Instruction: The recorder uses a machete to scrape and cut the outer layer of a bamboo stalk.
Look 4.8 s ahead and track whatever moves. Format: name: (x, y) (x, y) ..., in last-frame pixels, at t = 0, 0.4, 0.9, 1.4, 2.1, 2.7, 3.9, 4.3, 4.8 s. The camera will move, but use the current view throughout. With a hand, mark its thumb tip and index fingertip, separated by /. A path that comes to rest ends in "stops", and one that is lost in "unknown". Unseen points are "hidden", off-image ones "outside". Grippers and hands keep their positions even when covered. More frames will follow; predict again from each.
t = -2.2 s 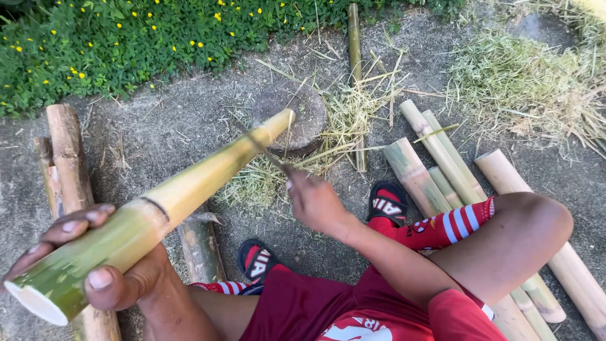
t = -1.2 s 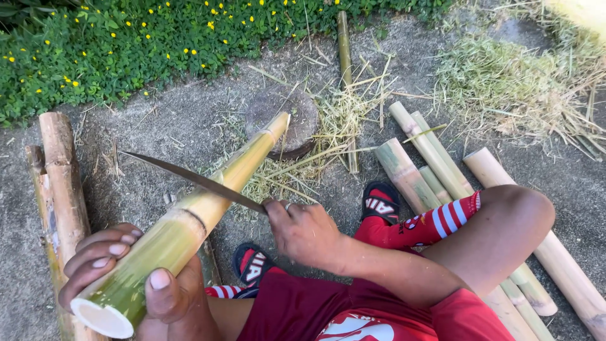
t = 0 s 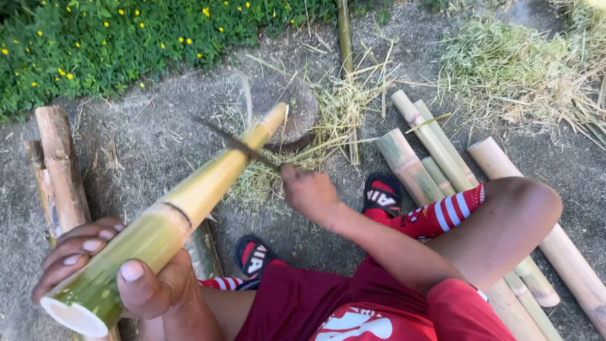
green and yellow bamboo stalk: (182, 208) (179, 208) (181, 194) (178, 206) (171, 211) (162, 201) (152, 206) (185, 208) (176, 205)
machete: (241, 147) (189, 203) (188, 178) (185, 196) (216, 166) (264, 131) (308, 146) (192, 189) (237, 153)
left hand: (126, 270)/(77, 273) (112, 253)/(67, 261) (119, 252)/(71, 254) (114, 256)/(68, 259) (102, 255)/(54, 264) (95, 259)/(45, 264) (62, 254)/outside (114, 258)/(70, 264) (106, 260)/(71, 275)
right hand: (288, 179)/(288, 173) (271, 217)/(263, 202) (270, 221)/(263, 203) (268, 217)/(264, 205) (279, 195)/(279, 182) (303, 164)/(302, 157) (324, 180)/(323, 170) (253, 219)/(260, 216) (269, 186)/(279, 186)

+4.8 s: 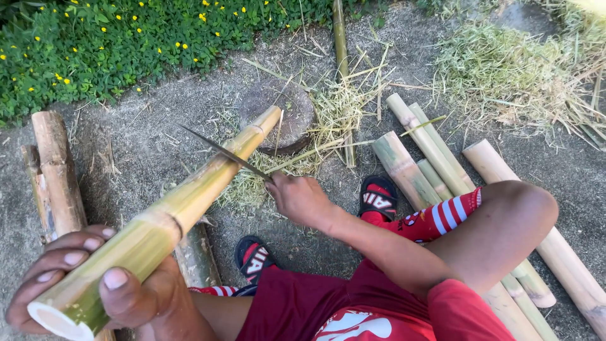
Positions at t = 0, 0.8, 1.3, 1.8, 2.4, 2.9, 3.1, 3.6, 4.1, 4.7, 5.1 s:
green and yellow bamboo stalk: (172, 213) (168, 218) (164, 221) (165, 219) (149, 216) (152, 219) (150, 222) (152, 215) (148, 218) (161, 227) (163, 223)
machete: (235, 158) (207, 184) (203, 182) (227, 158) (198, 170) (201, 178) (215, 176) (253, 140) (298, 139) (191, 190) (206, 181)
left hand: (102, 271)/(66, 286) (107, 280)/(50, 296) (85, 279)/(37, 279) (90, 278)/(44, 281) (51, 284)/(23, 273) (70, 278)/(32, 282) (65, 269)/(32, 270) (73, 274)/(37, 280) (68, 266)/(26, 280) (90, 285)/(43, 301) (90, 280)/(44, 293)
right hand: (267, 191)/(277, 191) (255, 210)/(263, 209) (258, 201)/(264, 201) (269, 182)/(272, 181) (250, 197)/(262, 194) (258, 202)/(265, 201) (264, 197)/(267, 197) (286, 161)/(293, 164) (321, 170)/(325, 165) (256, 212)/(258, 209) (262, 204)/(265, 202)

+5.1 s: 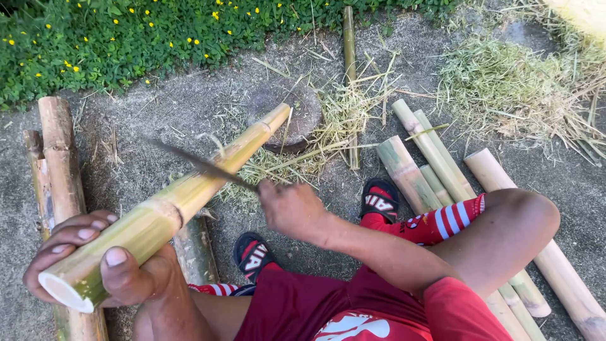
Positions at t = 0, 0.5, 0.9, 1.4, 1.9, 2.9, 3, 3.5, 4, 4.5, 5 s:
green and yellow bamboo stalk: (175, 204) (170, 209) (164, 202) (170, 212) (164, 206) (161, 203) (156, 199) (178, 200) (184, 199) (196, 194) (193, 192)
machete: (213, 170) (206, 186) (230, 148) (218, 188) (243, 153) (289, 143) (293, 144) (219, 174) (176, 188) (223, 184) (230, 148)
left hand: (103, 253)/(55, 264) (101, 258)/(64, 271) (81, 255)/(39, 265) (92, 254)/(42, 259) (80, 250)/(45, 259) (74, 244)/(32, 254) (67, 245)/(26, 255) (118, 245)/(75, 245) (144, 250)/(93, 252) (169, 245)/(115, 245) (156, 244)/(99, 250)
right hand: (267, 196)/(270, 194) (266, 203)/(269, 199) (272, 180)/(275, 178) (274, 198)/(277, 194) (283, 181)/(280, 177) (309, 168)/(315, 168) (313, 177)/(314, 169) (275, 213)/(264, 191) (261, 227)/(254, 207) (277, 204)/(274, 191) (279, 186)/(276, 179)

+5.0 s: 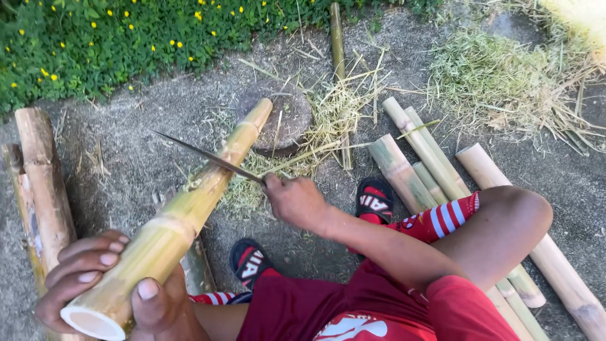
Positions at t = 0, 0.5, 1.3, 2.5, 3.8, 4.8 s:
green and yellow bamboo stalk: (182, 216) (173, 216) (172, 212) (169, 224) (158, 216) (157, 227)
machete: (220, 161) (211, 174) (213, 161) (194, 208) (150, 225) (235, 159)
left hand: (144, 277)/(84, 286) (121, 280)/(70, 289) (119, 277)/(66, 285) (103, 276)/(65, 281) (93, 279)/(58, 297) (75, 283)/(35, 291)
right hand: (273, 196)/(269, 189) (264, 202)/(263, 195) (269, 190)/(266, 182) (254, 222)/(251, 215) (247, 227)/(241, 219) (276, 186)/(275, 185)

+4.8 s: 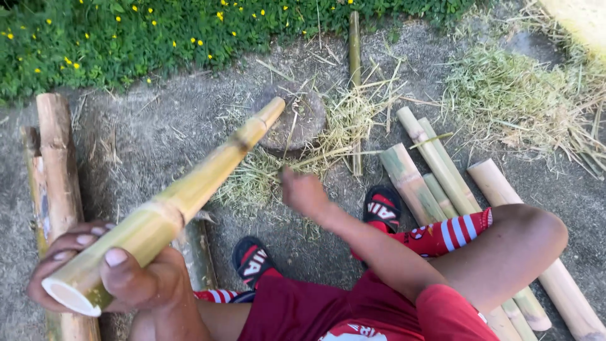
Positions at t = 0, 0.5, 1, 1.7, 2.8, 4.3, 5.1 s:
green and yellow bamboo stalk: (176, 205) (172, 205) (180, 204) (172, 204) (173, 199) (159, 196) (154, 197)
machete: (248, 150) (273, 126) (237, 156) (252, 146) (275, 146) (259, 141) (309, 130)
left hand: (98, 248)/(58, 254) (100, 253)/(52, 262) (115, 254)/(73, 259) (104, 249)/(64, 259) (101, 244)/(47, 243) (81, 228)/(26, 251) (81, 234)/(18, 247)
right hand: (286, 179)/(285, 178) (298, 172)/(295, 167) (283, 187)/(279, 179) (290, 177)/(282, 173) (298, 177)/(294, 164) (293, 176)/(287, 155) (315, 173)/(310, 147)

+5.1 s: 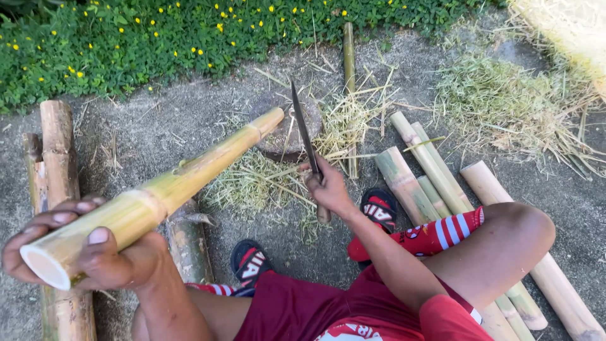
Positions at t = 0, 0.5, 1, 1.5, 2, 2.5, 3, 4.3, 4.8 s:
green and yellow bamboo stalk: (159, 196) (149, 208) (150, 203) (186, 209) (182, 214) (181, 225) (176, 215) stops
machete: (306, 137) (234, 182) (228, 189) (190, 204) (190, 202) (205, 215) (185, 208) (200, 203) (177, 206)
left hand: (91, 229)/(28, 242) (93, 243)/(20, 260) (117, 227)/(65, 238) (164, 248)/(123, 237) (164, 239)/(129, 242) (167, 245)/(132, 250) (168, 241)/(133, 244) (152, 239)/(119, 245) (151, 236)/(121, 244)
right hand: (311, 179)/(307, 154) (276, 221)/(269, 208) (267, 231)/(265, 214) (245, 240)/(239, 229) (247, 224)/(245, 225) (252, 230)/(251, 229) (241, 219)/(242, 223) (248, 212)/(243, 219) (240, 222)/(240, 227)

